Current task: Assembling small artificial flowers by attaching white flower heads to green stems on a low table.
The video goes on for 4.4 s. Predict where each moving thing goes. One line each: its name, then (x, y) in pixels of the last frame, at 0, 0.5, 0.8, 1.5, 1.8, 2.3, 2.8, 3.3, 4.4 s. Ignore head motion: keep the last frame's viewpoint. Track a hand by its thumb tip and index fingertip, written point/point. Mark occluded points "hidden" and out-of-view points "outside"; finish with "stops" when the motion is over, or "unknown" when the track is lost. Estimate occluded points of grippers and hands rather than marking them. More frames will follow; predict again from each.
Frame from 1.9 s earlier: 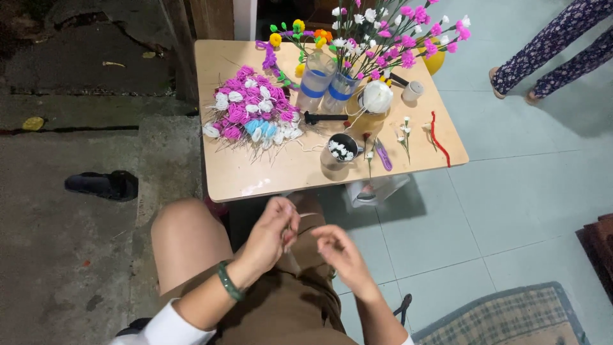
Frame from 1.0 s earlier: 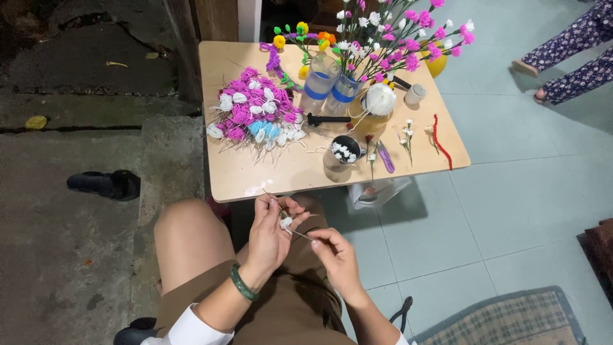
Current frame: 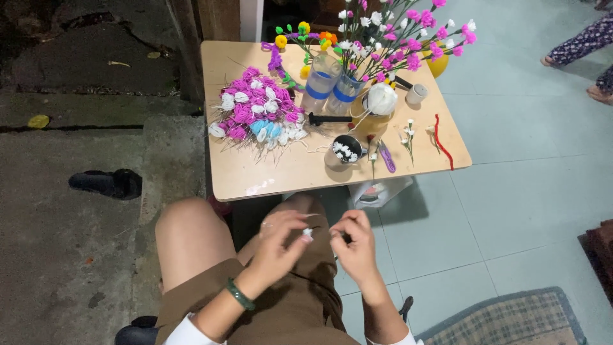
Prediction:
white flower on wire stem: (307, 233) (310, 237) (303, 233) (312, 245) (304, 237) (301, 232) (308, 235) (312, 235) (308, 240)
green floral tape strip: (344, 241) (338, 251) (339, 251) (327, 253) (317, 253) (323, 250) (314, 243) hidden hidden
left hand: (307, 236)/(305, 227) (307, 243)/(312, 232) (300, 238)/(306, 239) (310, 247)/(319, 249) (303, 238)/(311, 241) stops
right hand: (335, 233)/(333, 233) (344, 235)/(341, 234) (351, 231)/(340, 209) (359, 224)/(330, 208) (327, 240)/(316, 224) (326, 250)/(323, 250) (319, 243)/(315, 242) (317, 241)/(313, 239) (314, 246)/(310, 244)

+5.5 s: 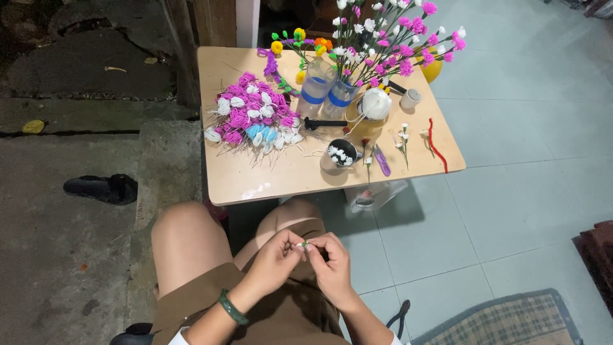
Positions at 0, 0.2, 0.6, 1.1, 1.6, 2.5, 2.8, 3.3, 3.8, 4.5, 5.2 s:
white flower on wire stem: (302, 245) (308, 243) (308, 240) (306, 247) (311, 244) (308, 250) (310, 251) (305, 258) (310, 252) (305, 255) (304, 256)
left hand: (300, 252)/(302, 247) (304, 255)/(305, 238) (303, 251)/(305, 239) (302, 251)/(305, 253) (304, 255)/(306, 245) (309, 263)/(309, 240) (303, 259)/(303, 255) (301, 262)/(302, 267) (302, 260)/(299, 258) (303, 267)/(296, 264) (299, 263)/(295, 259)
right hand: (310, 249)/(307, 245) (312, 247)/(309, 243) (311, 248)/(309, 245) (313, 248)/(311, 247) (315, 248)/(313, 249) (317, 250)/(313, 248) (315, 255)/(314, 255) (313, 260)/(310, 254) (313, 257)/(314, 258) (313, 258)/(310, 257) (311, 261)/(308, 258)

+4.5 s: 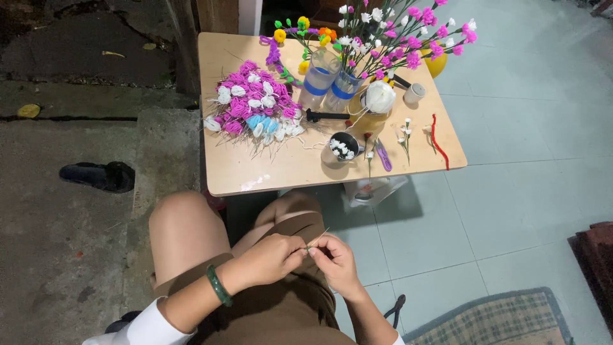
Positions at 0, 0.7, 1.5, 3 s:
left hand: (303, 261)/(296, 257) (299, 256)/(295, 252) (302, 259)/(298, 260) (301, 258)/(303, 243)

